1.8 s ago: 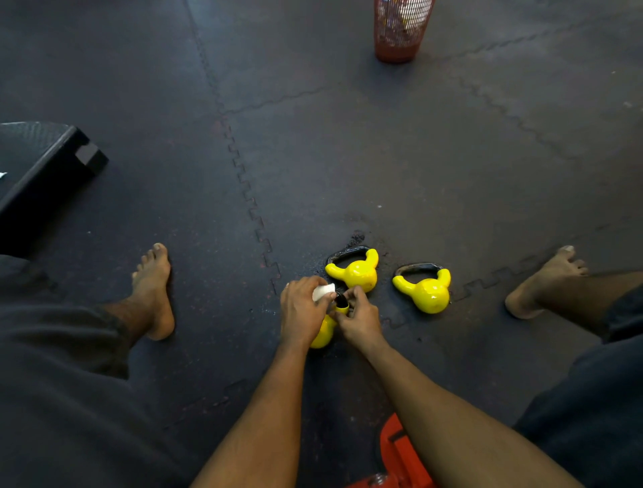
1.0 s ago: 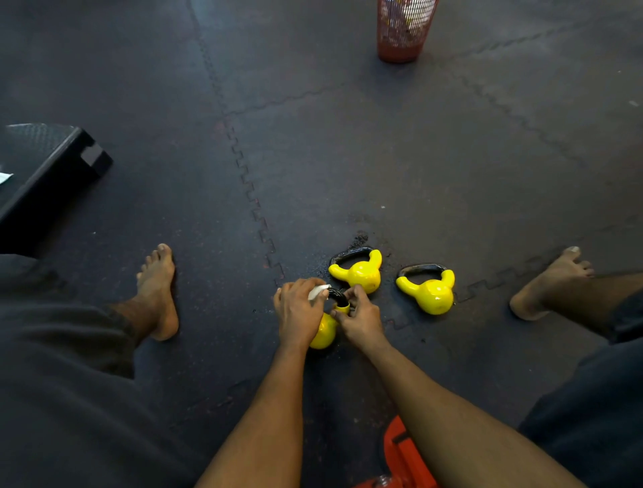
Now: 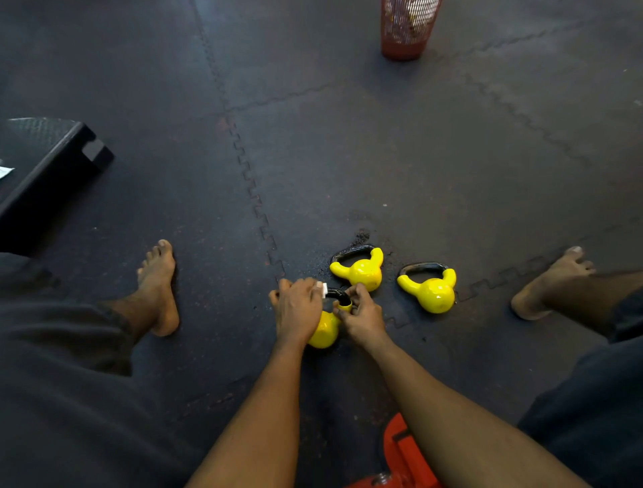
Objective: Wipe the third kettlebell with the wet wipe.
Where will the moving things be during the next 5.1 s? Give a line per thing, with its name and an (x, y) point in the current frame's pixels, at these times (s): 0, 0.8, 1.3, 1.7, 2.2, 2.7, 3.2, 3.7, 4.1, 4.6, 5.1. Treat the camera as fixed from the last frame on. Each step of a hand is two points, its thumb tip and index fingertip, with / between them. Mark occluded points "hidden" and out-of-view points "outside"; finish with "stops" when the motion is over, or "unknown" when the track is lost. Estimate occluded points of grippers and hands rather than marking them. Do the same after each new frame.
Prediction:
white wet wipe: (321, 289) (315, 311) (322, 308) (311, 307) (333, 290) (319, 289) (304, 290) (297, 293) stops
left hand: (316, 285)/(317, 287) (318, 291)/(317, 311) (326, 284)/(319, 304) (306, 288)/(312, 304) (332, 289)/(337, 278) (318, 301)/(317, 284) (302, 301)/(295, 280) (299, 296)/(297, 284) (299, 307)/(290, 301) (296, 299)/(292, 286) (303, 303)/(292, 297)
right hand: (334, 308)/(346, 298) (333, 315)/(340, 303) (332, 313)/(344, 301) (337, 311)/(348, 302) (344, 309)/(358, 306) (334, 307)/(349, 301) stops

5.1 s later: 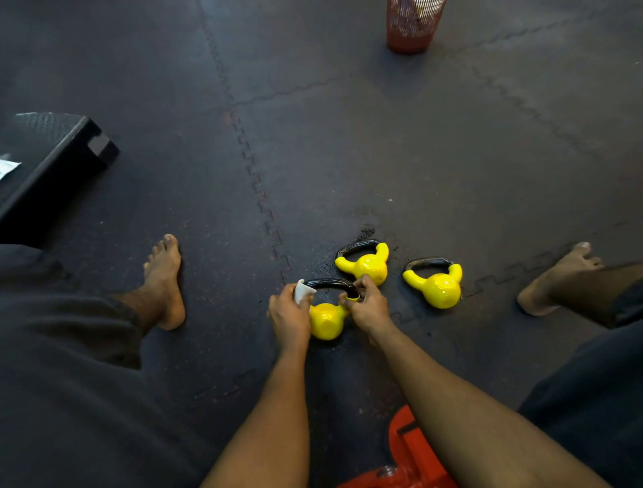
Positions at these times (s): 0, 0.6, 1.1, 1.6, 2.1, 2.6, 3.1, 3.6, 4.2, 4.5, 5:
white wet wipe: (303, 292) (295, 293) (300, 303) (305, 302) (304, 302) (294, 303) (301, 315) (295, 305) (308, 299) (317, 303) (309, 310)
left hand: (308, 298)/(298, 292) (300, 295)/(301, 294) (308, 304)/(298, 310) (305, 305)/(304, 299) (315, 301)/(304, 305) (307, 303)/(296, 308) (311, 315)/(307, 307) (307, 303)/(289, 311) (300, 309)/(300, 291) (306, 312)/(310, 301) (300, 324)/(304, 311)
right hand: (339, 296)/(352, 292) (340, 295)/(352, 291) (340, 296)/(353, 292) (342, 296)/(356, 293) (344, 297)/(356, 291) (335, 297)/(344, 289) (340, 295)/(348, 290) (335, 296)/(342, 290) (330, 292)/(338, 285) stops

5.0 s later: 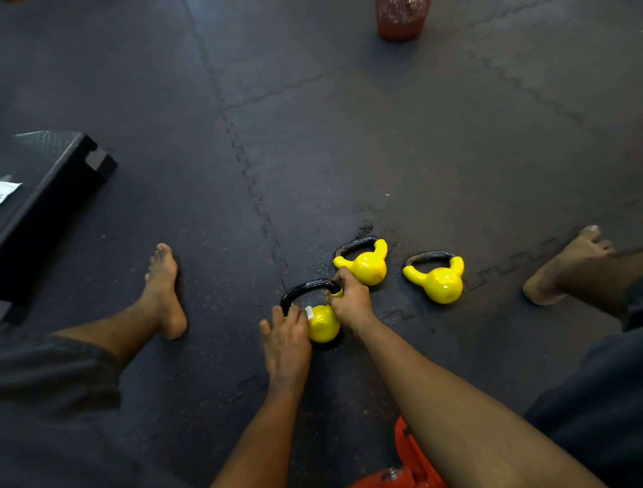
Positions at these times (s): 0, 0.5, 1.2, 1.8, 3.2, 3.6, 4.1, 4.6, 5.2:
yellow kettlebell with black handle: (320, 314) (318, 315) (324, 328) (318, 335) (316, 329) (314, 327) (310, 325) (310, 324) (318, 323)
white wet wipe: (307, 313) (280, 289) (312, 290) (331, 289) (320, 292) (320, 293) (308, 284) (307, 281) (315, 280)
left hand: (298, 328)/(302, 314) (272, 301)/(275, 305) (316, 294)/(313, 293) (320, 305)/(305, 302) (308, 305)/(309, 301) (297, 301)/(299, 308) (290, 299)/(296, 309) (289, 295)/(298, 305) (317, 305)/(309, 292)
right hand: (326, 293)/(333, 286) (330, 300)/(342, 295) (336, 307)/(332, 291) (335, 295)/(340, 300) (324, 293)/(320, 291) (319, 292)/(322, 286) (321, 289)/(311, 280) stops

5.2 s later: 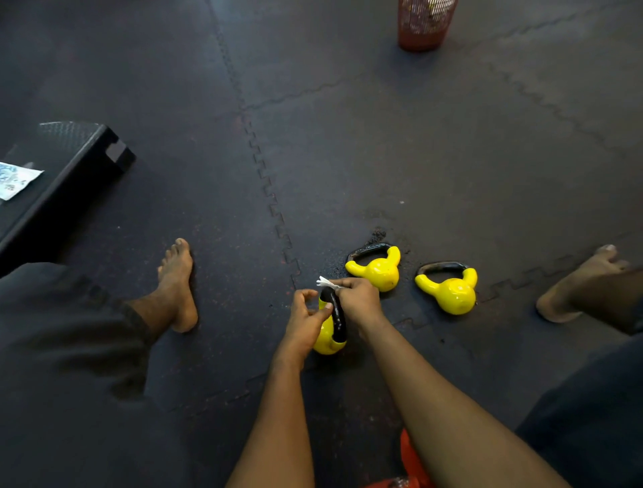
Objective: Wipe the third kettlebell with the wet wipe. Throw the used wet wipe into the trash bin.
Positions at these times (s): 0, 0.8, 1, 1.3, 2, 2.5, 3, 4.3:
yellow kettlebell with black handle: (329, 326) (346, 330) (348, 331) (343, 338) (341, 334) (339, 324) (340, 318) (340, 315)
white wet wipe: (329, 284) (342, 314) (349, 317) (333, 327) (337, 307) (356, 286) (366, 292) (347, 202)
left hand: (329, 308)/(321, 295) (323, 320)/(326, 308) (324, 320)/(328, 307) (321, 326)/(327, 311) (316, 325)/(319, 311) (315, 314)/(314, 308) (317, 306)/(313, 305) (340, 210)/(339, 202)
right hand: (335, 294)/(327, 286) (349, 299)/(344, 307) (348, 295)/(350, 308) (341, 313)/(335, 325) (337, 303)/(335, 305) (354, 296)/(355, 288) (365, 294)/(368, 292) (352, 214)/(351, 208)

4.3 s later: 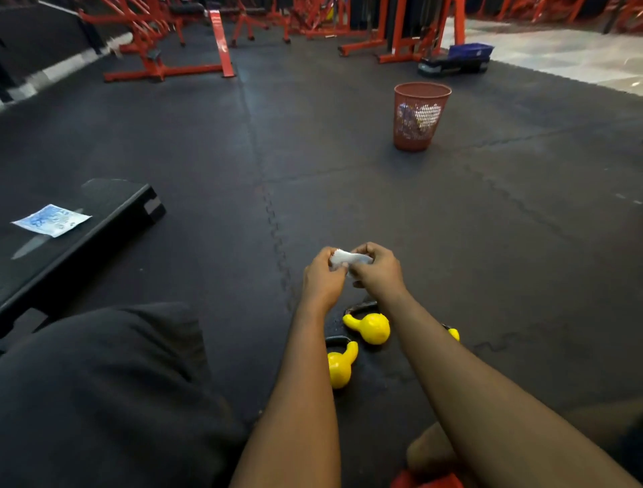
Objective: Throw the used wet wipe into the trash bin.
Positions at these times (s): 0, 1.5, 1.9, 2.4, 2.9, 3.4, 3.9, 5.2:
white wet wipe: (350, 259) outside outside outside outside outside outside (441, 10)
left hand: (344, 264)/(343, 258) outside outside outside outside outside outside (425, 5)/(427, 14)
right hand: (353, 268)/(352, 263) outside outside outside outside outside outside (440, 7)/(444, 13)

